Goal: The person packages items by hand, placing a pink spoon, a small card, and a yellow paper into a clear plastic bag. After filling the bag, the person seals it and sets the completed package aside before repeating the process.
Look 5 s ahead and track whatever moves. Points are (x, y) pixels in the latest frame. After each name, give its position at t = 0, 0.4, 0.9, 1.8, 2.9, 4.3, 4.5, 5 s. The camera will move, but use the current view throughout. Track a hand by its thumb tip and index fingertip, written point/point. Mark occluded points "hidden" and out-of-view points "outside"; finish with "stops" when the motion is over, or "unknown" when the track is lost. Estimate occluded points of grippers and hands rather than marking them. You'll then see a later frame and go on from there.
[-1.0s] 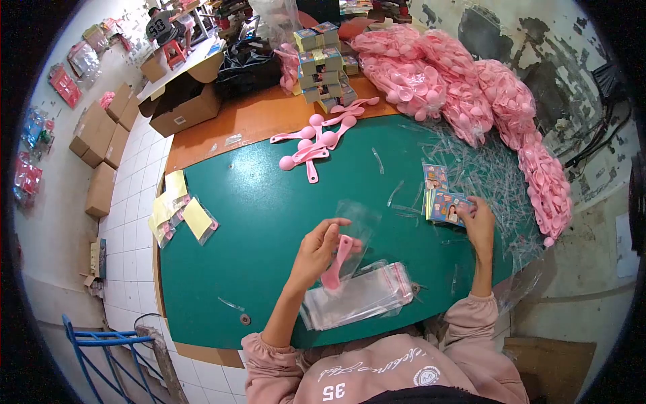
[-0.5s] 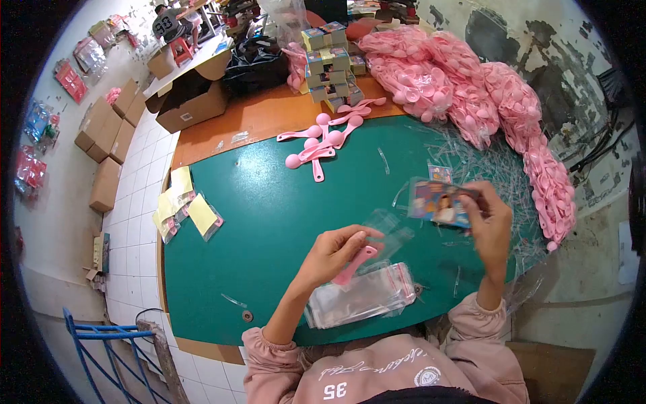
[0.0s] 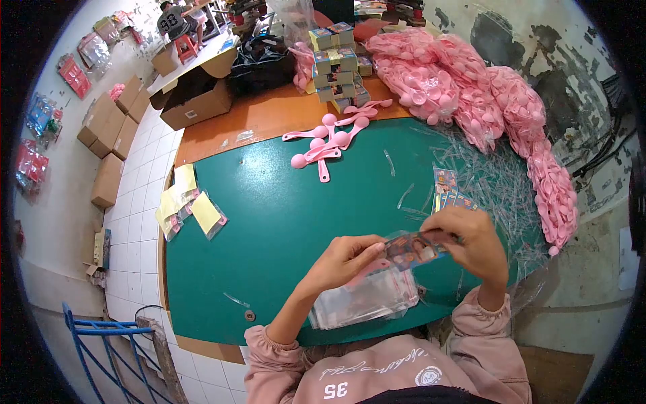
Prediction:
pink plastic spoon: (367, 271) (370, 274) (376, 243) (362, 213) (363, 229) (360, 233) (360, 232) (366, 224)
clear plastic bag: (382, 263) (385, 263) (387, 235) (351, 201) (350, 218) (350, 219) (350, 215) (354, 211)
printed card with yellow back: (416, 248) (378, 260) (371, 228) (349, 190) (346, 204) (348, 207) (349, 206) (351, 201)
left hand: (379, 246)/(386, 249) (376, 257)/(366, 212) (349, 249)/(351, 230) (341, 242)/(332, 212) (347, 238)/(353, 229) (346, 245)/(353, 238) (346, 240)/(354, 237) (349, 243)/(348, 232)
right hand: (431, 239)/(431, 228) (387, 257)/(394, 243) (395, 233)/(395, 226) (351, 248)/(353, 238) (384, 263)/(390, 251) (483, 178)/(485, 167) (387, 256)/(387, 222) (371, 235)/(374, 230)

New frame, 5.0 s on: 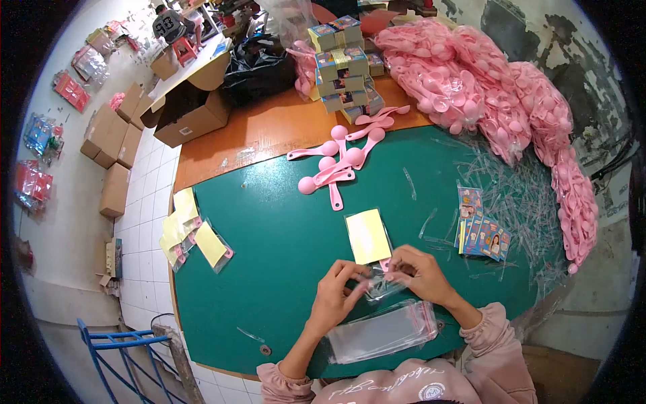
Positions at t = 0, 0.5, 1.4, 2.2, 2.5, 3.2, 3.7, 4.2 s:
pink plastic spoon: (385, 263) (382, 266) (272, 259) hidden hidden hidden hidden hidden
clear plastic bag: (370, 247) (367, 242) (251, 244) hidden hidden hidden hidden hidden
printed card with yellow back: (367, 236) (366, 238) (248, 240) hidden hidden hidden hidden hidden
pink plastic spoon: (324, 180) (324, 180) (324, 180) (397, 239) (413, 271) (408, 262) (405, 268) (393, 287)
clear plastic bag: hidden hidden hidden hidden (382, 317) (381, 296) (381, 284) (396, 285)
left hand: (366, 283)/(364, 271) (361, 279)/(356, 274) (254, 271)/(236, 250) (388, 312)/(385, 299) (383, 309)/(382, 301) (372, 281)/(369, 264) (372, 278)/(376, 265) (382, 290)/(395, 287)
right hand: (390, 275)/(393, 268) (387, 264)/(393, 262) (360, 236)/(354, 223) (417, 239)/(410, 223) (423, 248)/(420, 237) (430, 240)/(430, 233) (421, 246)/(425, 236) (408, 269)/(415, 254)

